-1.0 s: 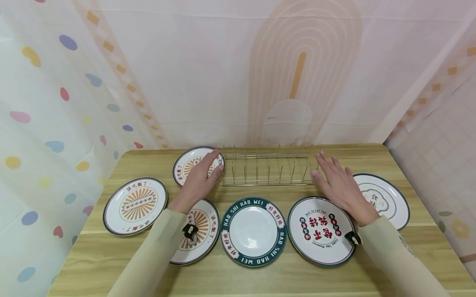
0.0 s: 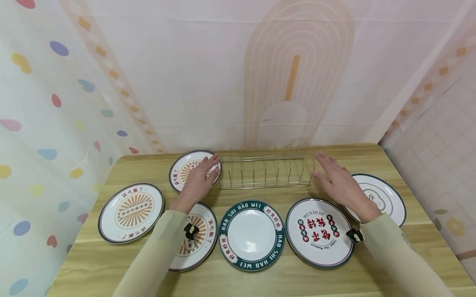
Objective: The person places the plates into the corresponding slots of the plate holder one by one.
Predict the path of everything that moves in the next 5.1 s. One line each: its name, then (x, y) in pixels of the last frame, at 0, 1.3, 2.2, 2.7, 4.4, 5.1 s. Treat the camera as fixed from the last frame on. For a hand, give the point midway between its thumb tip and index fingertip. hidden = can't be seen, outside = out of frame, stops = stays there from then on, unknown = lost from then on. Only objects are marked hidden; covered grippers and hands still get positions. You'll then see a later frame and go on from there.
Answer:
white plate with black flower outline: (375, 200) (373, 202) (373, 202) (369, 202) hidden (351, 152)
right hand: (303, 162) (367, 182) (373, 190) (378, 193) unknown

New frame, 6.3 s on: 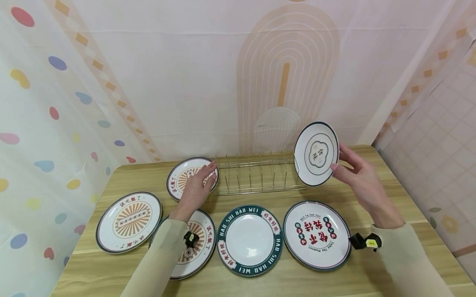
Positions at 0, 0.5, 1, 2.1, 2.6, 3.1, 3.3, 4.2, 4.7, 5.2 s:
white plate with black flower outline: (317, 153) (309, 157) (305, 160) stops
white plate with large red characters: (317, 235) (317, 235) (317, 235) (317, 235) (317, 235) (316, 235) (317, 236) (320, 240) (324, 234) (325, 222)
right hand: (320, 154) (309, 156) (303, 159) (307, 182) (313, 202) (314, 211) (315, 211) (324, 216) (330, 212) (335, 205)

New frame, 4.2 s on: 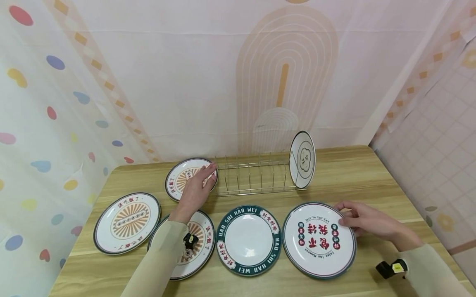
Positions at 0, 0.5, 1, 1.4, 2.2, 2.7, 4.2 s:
white plate with large red characters: (319, 239) (323, 234) (324, 221) (320, 203) (317, 177) (317, 172) (304, 174)
right hand: (323, 216) (330, 211) (334, 204) (335, 195) (327, 182) (322, 179) (304, 178)

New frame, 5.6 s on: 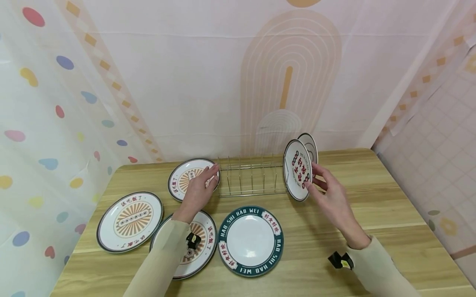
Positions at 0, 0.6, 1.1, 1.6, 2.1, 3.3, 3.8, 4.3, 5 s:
right hand: (296, 172) (295, 169) (292, 167) (289, 166) (288, 166) (273, 198) (267, 209) (264, 212) (259, 216)

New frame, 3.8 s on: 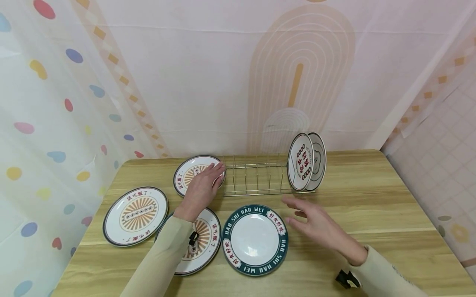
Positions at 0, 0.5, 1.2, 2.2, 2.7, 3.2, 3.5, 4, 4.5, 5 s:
plate with wide green lettered rim: (255, 240) (255, 240) (256, 240) (256, 240) (261, 235) (266, 226) (268, 221) (273, 207) (280, 188) (288, 176)
right hand: (272, 208) (269, 212) (263, 215) (264, 218) (269, 215) (274, 207) (277, 203) (286, 195) (295, 185) (301, 179)

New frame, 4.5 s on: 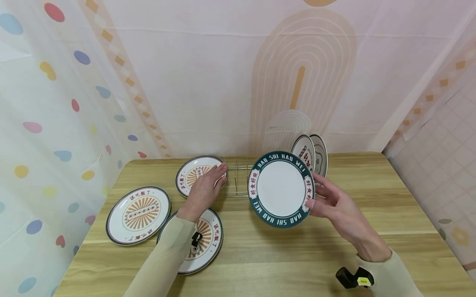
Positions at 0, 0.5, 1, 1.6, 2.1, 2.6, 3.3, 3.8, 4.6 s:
plate with wide green lettered rim: (281, 189) (289, 177) (293, 173) (308, 164) (314, 163) (306, 170) (298, 170) (293, 170) (290, 169)
right hand: (296, 186) (302, 180) (306, 178) (317, 171) (319, 171) (310, 176) (298, 177) (292, 177) (288, 175)

